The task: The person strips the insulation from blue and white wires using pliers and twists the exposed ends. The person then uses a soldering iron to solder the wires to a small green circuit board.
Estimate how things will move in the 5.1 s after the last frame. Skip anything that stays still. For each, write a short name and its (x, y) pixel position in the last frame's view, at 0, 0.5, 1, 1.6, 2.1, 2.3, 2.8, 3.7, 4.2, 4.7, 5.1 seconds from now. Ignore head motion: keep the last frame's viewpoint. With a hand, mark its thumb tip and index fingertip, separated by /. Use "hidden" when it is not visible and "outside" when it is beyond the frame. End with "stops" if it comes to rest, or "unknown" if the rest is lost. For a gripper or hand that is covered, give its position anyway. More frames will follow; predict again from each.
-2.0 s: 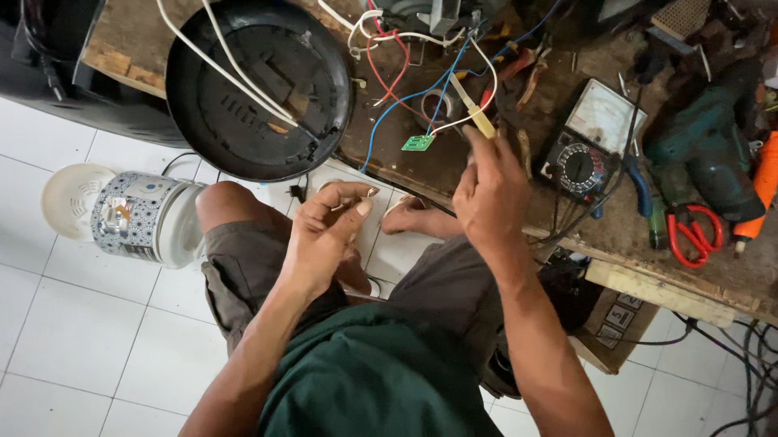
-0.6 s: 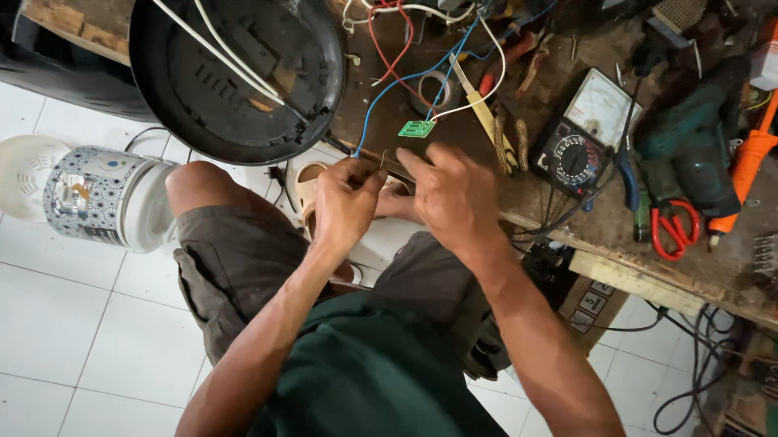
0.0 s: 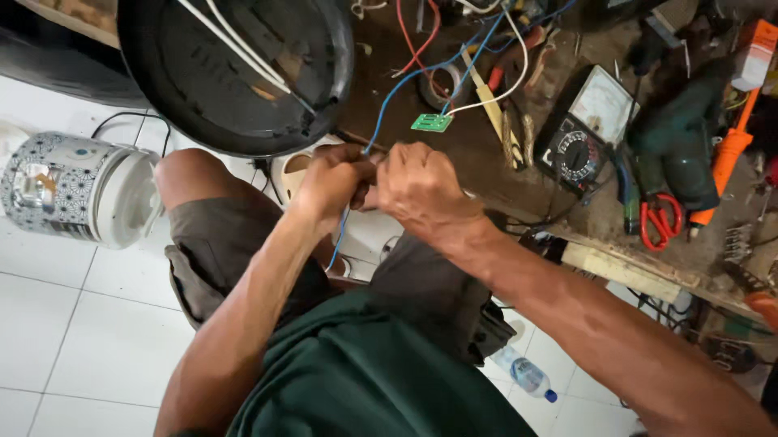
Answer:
short blue wire with metal tip: (342, 228) (380, 159) (387, 154) (391, 160) (395, 161) (375, 263) (390, 157) (375, 194) (380, 191) (390, 190) (394, 197)
small grey metal blade: hidden hidden (425, 154) (410, 147) (408, 148) (410, 149) (413, 150) (409, 172) (428, 168) (424, 159) (431, 162)
left hand: (375, 170)/(375, 175) (379, 163)/(374, 160) (377, 160)/(373, 161) (385, 175)/(377, 175) (390, 175)/(384, 177) (394, 174)/(388, 179) (385, 169)/(382, 174) (369, 209)/(370, 202) (387, 216)/(387, 214) (386, 203)/(384, 199) (389, 209)/(390, 212)
right hand: (397, 164)/(401, 168) (409, 192)/(410, 150) (424, 157)/(427, 155) (414, 152)/(419, 159) (412, 150)/(415, 156) (406, 160)/(415, 166) (419, 151)/(416, 156) (386, 191)/(384, 180) (393, 201)/(388, 182) (402, 184)/(396, 169) (407, 182)/(397, 174)

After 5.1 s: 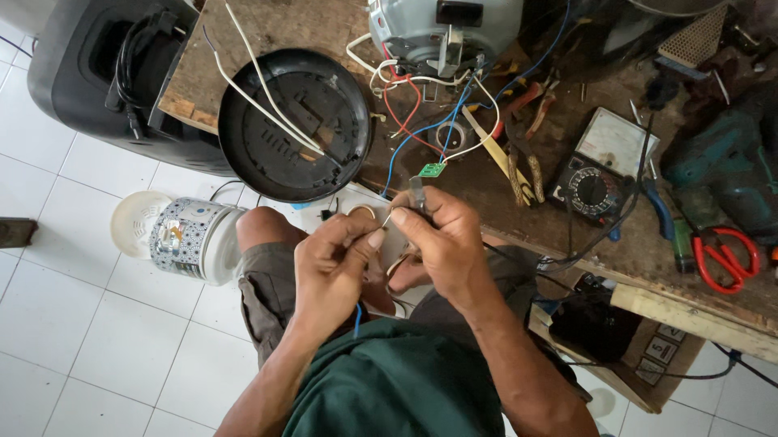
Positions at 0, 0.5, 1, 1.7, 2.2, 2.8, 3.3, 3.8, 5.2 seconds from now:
short blue wire with metal tip: (384, 222) (386, 222) (389, 221) (389, 224) (386, 227) (383, 223) (384, 225) (386, 227) (369, 208)
small grey metal blade: (417, 195) (430, 196) (432, 197) (431, 199) (425, 208) (429, 209) (429, 208) (430, 208) hidden
left hand: (381, 232)/(381, 234) (382, 235)/(387, 230) (383, 235)/(387, 227) (386, 236)/(387, 228) (388, 233)/(385, 227) (379, 226)/(378, 224) (379, 233)/(383, 230) (382, 238)/(390, 231) (366, 215)/(368, 217)
right hand: (396, 211)/(392, 206) (392, 223)/(387, 212) (395, 218)/(394, 208) (393, 219)/(392, 210) (393, 227)/(391, 218) (395, 228)/(391, 213) (390, 230)/(389, 214) (396, 227)/(395, 215) (504, 175)/(522, 169)

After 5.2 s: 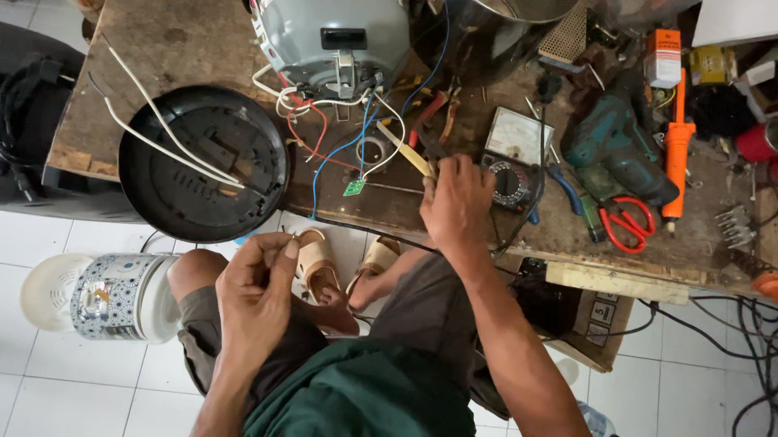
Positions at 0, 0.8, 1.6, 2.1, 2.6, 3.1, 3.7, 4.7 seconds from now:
short blue wire with metal tip: (293, 237) (286, 235) (280, 238) (282, 242) (279, 246) (242, 254) (255, 251) (259, 254)
pliers with worn tan handles: hidden (396, 191) (390, 195) (391, 196) (381, 200) (381, 207) (378, 209) (374, 213)
left hand: (290, 245)/(294, 246) (279, 241)/(282, 235) (286, 249)/(285, 230) (279, 248)/(281, 236) (276, 251)/(278, 240) (240, 261)/(247, 253) (258, 254)/(256, 262) (262, 256)/(264, 258)
right hand: (426, 181)/(441, 173) (403, 202)/(409, 192) (402, 200)/(407, 186) (403, 201)/(407, 184) (397, 197)/(403, 184) (406, 204)/(409, 190) stops

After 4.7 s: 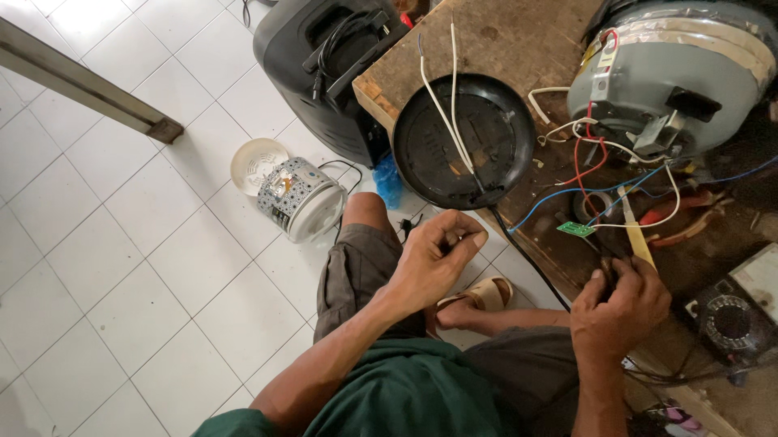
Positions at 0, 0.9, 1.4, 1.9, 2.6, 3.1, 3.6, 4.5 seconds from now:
short blue wire with metal tip: (479, 233) (480, 233) (479, 234) (481, 233) (480, 227) (483, 227) (484, 229) (526, 247)
pliers with worn tan handles: (607, 263) (606, 263) (607, 263) (607, 265) (609, 268) (607, 267) (687, 283) (720, 286)
left hand: (481, 236)/(480, 238) (486, 236)/(482, 241) (483, 239)/(481, 240) (483, 236)/(483, 234) (477, 230)/(478, 227) (478, 227)/(480, 226) (480, 239)/(480, 233) (522, 251)/(521, 251)
right hand: (604, 267)/(616, 261) (604, 266)/(615, 261) (603, 269)/(615, 261) (606, 268)/(618, 262) (606, 265)/(621, 260) (604, 267)/(618, 259) (671, 280)/(686, 284) (613, 264)/(610, 253)

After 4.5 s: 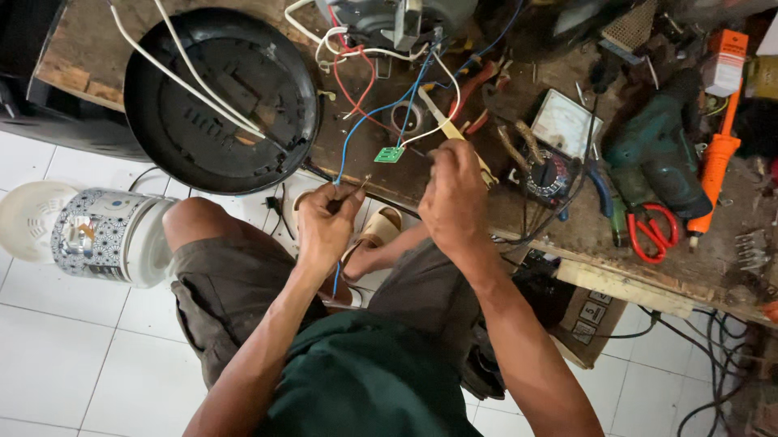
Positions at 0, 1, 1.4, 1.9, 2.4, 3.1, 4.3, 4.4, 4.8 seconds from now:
short blue wire with metal tip: (362, 186) (359, 184) (359, 183) (357, 183) (358, 193) (294, 253) (283, 258) stops
left hand: (360, 192)/(360, 192) (354, 188)/(354, 193) (353, 186)/(354, 192) (353, 188)/(351, 197) (351, 198)/(347, 206) (353, 195)/(349, 199) (353, 197)/(350, 197) stops
right hand: (438, 169)/(430, 160) (404, 187)/(375, 180) (407, 185)/(380, 179) (401, 188)/(378, 179) (380, 190)/(380, 192) (395, 188)/(395, 188) (383, 181)/(382, 185) (384, 181)/(384, 186) (391, 182)/(388, 185)

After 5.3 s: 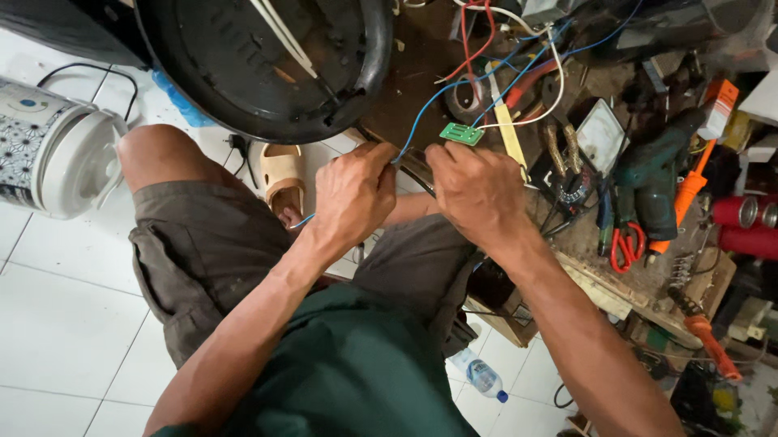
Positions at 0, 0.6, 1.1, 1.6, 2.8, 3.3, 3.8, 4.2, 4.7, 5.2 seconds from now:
short blue wire with metal tip: (303, 222) (303, 219) (351, 197) (405, 172) (404, 158) (410, 156) (409, 161) (411, 162) (399, 162) (404, 157)
small grey metal blade: hidden hidden hidden (452, 156) (445, 151) (434, 154) (421, 157) (420, 158) (418, 159) (415, 154)
left hand: (392, 170)/(393, 166) (390, 185)/(386, 176) (376, 183)/(372, 186) (396, 182)/(400, 179) (397, 175)/(396, 176) (403, 166)/(403, 173) (400, 170)/(403, 171) (405, 173)/(408, 177) (394, 162)/(399, 174) (396, 164)/(399, 169)
right hand: (442, 169)/(440, 168) (418, 178)/(415, 169) (439, 165)/(438, 164) (433, 165)/(434, 163) (449, 160)/(440, 172) (442, 164)/(437, 171) (428, 161)/(426, 173) (422, 164)/(428, 169) (425, 163)/(425, 168) (417, 161)/(416, 172)

